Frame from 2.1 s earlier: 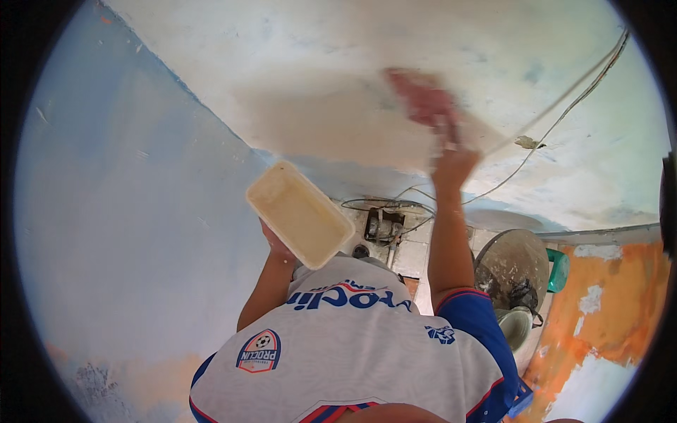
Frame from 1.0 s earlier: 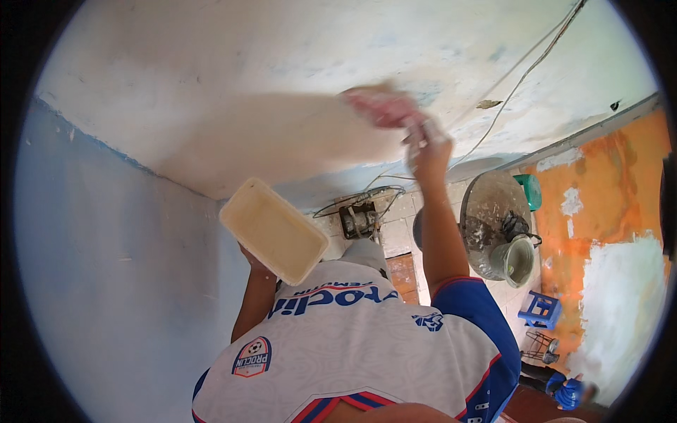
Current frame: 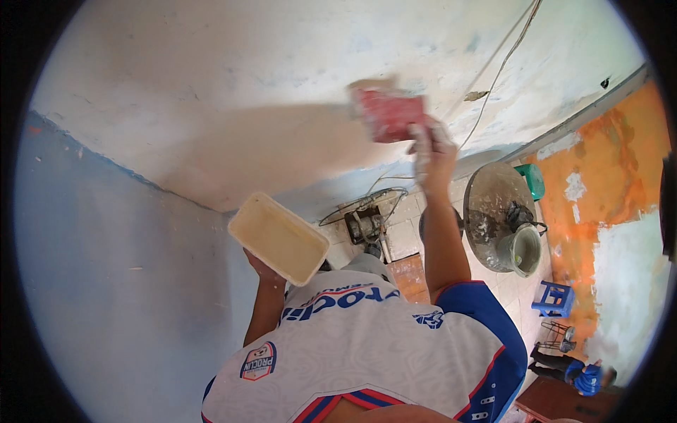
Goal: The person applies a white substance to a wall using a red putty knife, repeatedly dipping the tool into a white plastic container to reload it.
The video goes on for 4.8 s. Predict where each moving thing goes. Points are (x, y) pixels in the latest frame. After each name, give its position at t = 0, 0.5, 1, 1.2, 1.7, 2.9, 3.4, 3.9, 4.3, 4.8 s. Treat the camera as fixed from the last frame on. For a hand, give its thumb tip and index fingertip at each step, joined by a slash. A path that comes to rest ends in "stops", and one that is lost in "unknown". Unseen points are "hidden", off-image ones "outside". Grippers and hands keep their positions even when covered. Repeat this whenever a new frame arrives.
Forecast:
red putty knife: (391, 114) (440, 86) (464, 108) (436, 91) (469, 147) (378, 239) (337, 269) (340, 258) (381, 264) (412, 274)
white plastic container: (278, 238) (277, 236) (293, 236) (309, 232) (361, 220) (318, 238) (310, 252) (328, 248) (362, 245) (392, 255)
left hand: (247, 237)/(265, 219) (247, 237)/(264, 219) (257, 235)/(277, 213) (270, 234)/(291, 210) (313, 220)/(334, 189) (254, 246)/(283, 213) (242, 255)/(266, 222) (256, 259)/(281, 220) (293, 262)/(315, 220) (325, 285)/(338, 236)
right hand: (430, 120)/(429, 111) (458, 95)/(455, 91) (482, 120)/(479, 110) (451, 104)/(451, 99) (488, 160)/(494, 141) (405, 246)/(405, 257) (367, 278)/(351, 267) (358, 266)/(346, 247) (402, 269)/(389, 251) (433, 275)/(418, 260)

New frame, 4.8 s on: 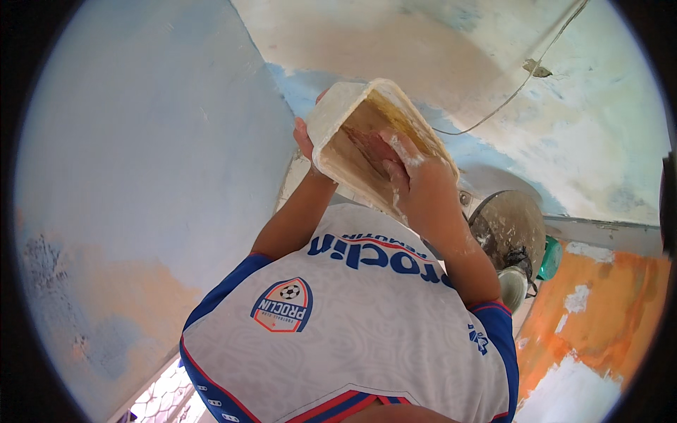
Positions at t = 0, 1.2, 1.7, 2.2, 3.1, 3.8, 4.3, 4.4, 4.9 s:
red putty knife: (370, 147) (308, 119) (288, 90) (361, 40) (484, 52) (440, 7) (406, 7) (344, 19) (337, 24)
white plastic container: (370, 142) (314, 121) (296, 93) (305, 88) (282, 93) (279, 96) (282, 102) (280, 103) (271, 110)
left hand: (289, 117)/(333, 90) (247, 96)/(284, 74) (239, 67)/(275, 55) (257, 66)/(288, 53) (242, 76)/(270, 67) (240, 79)/(271, 71) (243, 88)/(272, 80) (241, 88)/(270, 81) (234, 99)/(261, 90)
right hand: (391, 167)/(385, 135) (330, 129)/(322, 103) (313, 92)/(306, 66) (376, 46)/(397, 31) (468, 46)/(495, 50) (414, 14)/(434, 1) (391, 25)/(403, 4) (344, 44)/(351, 20) (346, 42)/(350, 23)

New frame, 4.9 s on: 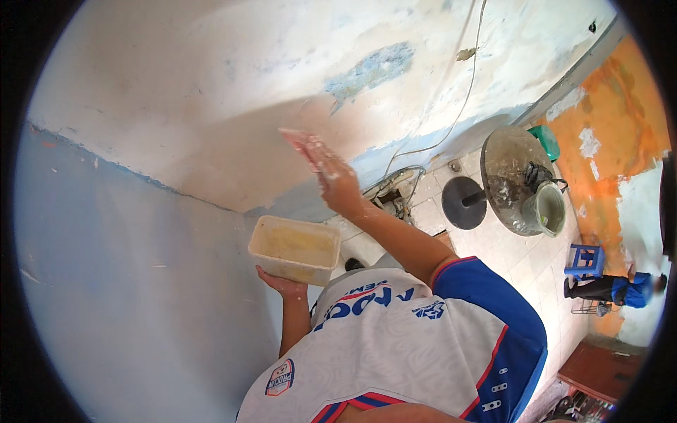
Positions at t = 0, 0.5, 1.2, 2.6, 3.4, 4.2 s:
red putty knife: (303, 145) (331, 133) (347, 210) (441, 188) (406, 196) (390, 141)
white plastic container: (294, 250) (293, 246) (317, 192) (357, 196) (362, 207) (348, 218)
left hand: (256, 267)/(268, 240) (253, 259)/(266, 231) (259, 217)/(276, 186) (300, 240)/(313, 194) (309, 211)/(317, 194) (294, 215)/(321, 198)
right hand: (324, 156)/(313, 136) (337, 138)/(334, 124) (361, 213)/(352, 203) (433, 167)/(416, 162) (402, 170)/(388, 166) (415, 151)/(405, 141)

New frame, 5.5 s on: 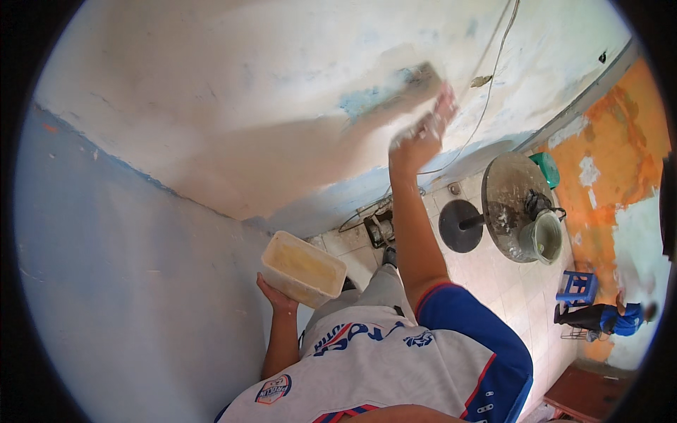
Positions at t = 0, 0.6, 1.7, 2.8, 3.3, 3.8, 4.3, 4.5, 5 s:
red putty knife: (443, 106) (343, 121) (328, 139) (338, 152) (369, 113) (392, 92) (368, 97) (300, 153) (315, 155)
white plastic container: (303, 270) (306, 271) (315, 257) (307, 267) (301, 276) (306, 279) (312, 279) (307, 279) (306, 280)
left hand: (258, 275)/(275, 256) (262, 274)/(280, 255) (271, 257)/(290, 239) (266, 271)/(283, 254) (262, 281)/(277, 261) (265, 283)/(280, 265) (271, 282)/(286, 264) (269, 283)/(285, 264) (267, 286)/(281, 267)
right hand: (403, 125)/(424, 102) (344, 142)/(346, 115) (337, 163)/(338, 138) (336, 175)/(341, 149) (343, 133)/(358, 112) (361, 120)/(371, 98) (342, 135)/(353, 111) (290, 177)/(289, 152) (304, 173)/(311, 152)

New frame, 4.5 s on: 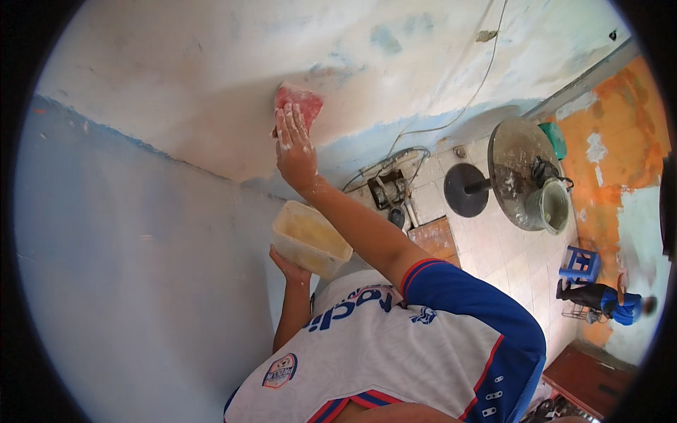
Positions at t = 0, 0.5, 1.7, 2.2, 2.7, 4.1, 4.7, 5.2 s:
red putty knife: (298, 106) (315, 108) (355, 207) (427, 188) (451, 207) (323, 185) (351, 154) (376, 106)
white plastic container: (310, 239) (309, 240) (318, 197) (395, 185) (426, 201) (309, 189) (313, 186) (308, 225)
left hand: (271, 244)/(287, 224) (269, 247)/(283, 227) (239, 211)/(264, 173) (319, 206)/(345, 160) (356, 228)/(370, 178) (233, 204)/(252, 171) (258, 187)/(278, 160) (276, 205)/(295, 190)
right hand: (288, 130)/(286, 105) (304, 127)/(310, 105) (382, 202)/(373, 190) (450, 197)/(434, 173) (469, 208)/(455, 188) (345, 185)/(334, 165) (371, 150)/(367, 129) (387, 120)/(381, 105)

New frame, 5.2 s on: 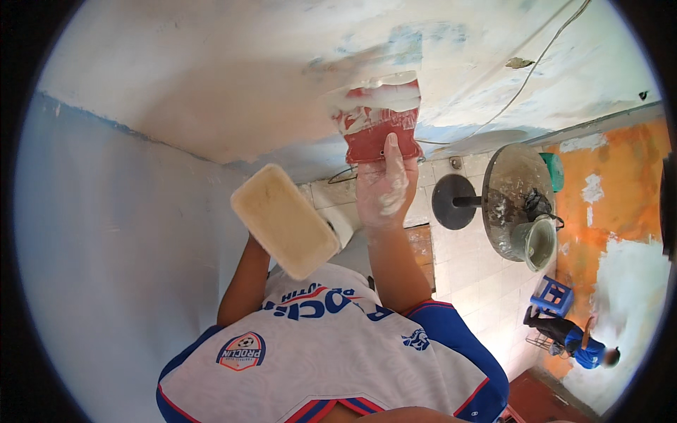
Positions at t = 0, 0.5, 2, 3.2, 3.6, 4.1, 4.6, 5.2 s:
red putty knife: (381, 118) (331, 75) (328, 72) (335, 75) (332, 75) (332, 74) (332, 77) (335, 70)
white plastic container: (285, 221) (260, 246) (260, 210) (259, 226) (258, 232) (262, 235) (266, 235) (259, 225)
left hand: (255, 195)/(278, 182) (240, 226)/(259, 214) (227, 209)/(246, 189) (222, 227)/(238, 205) (221, 233)/(238, 211) (224, 239)/(240, 217) (227, 237)/(243, 217) (220, 229)/(236, 207)
right hand: (390, 138)/(387, 117) (302, 105)/(331, 76) (306, 98)/(321, 66) (292, 93)/(310, 77) (293, 94)/(310, 77) (297, 93)/(317, 74) (301, 96)/(351, 90) (305, 84)/(368, 91)

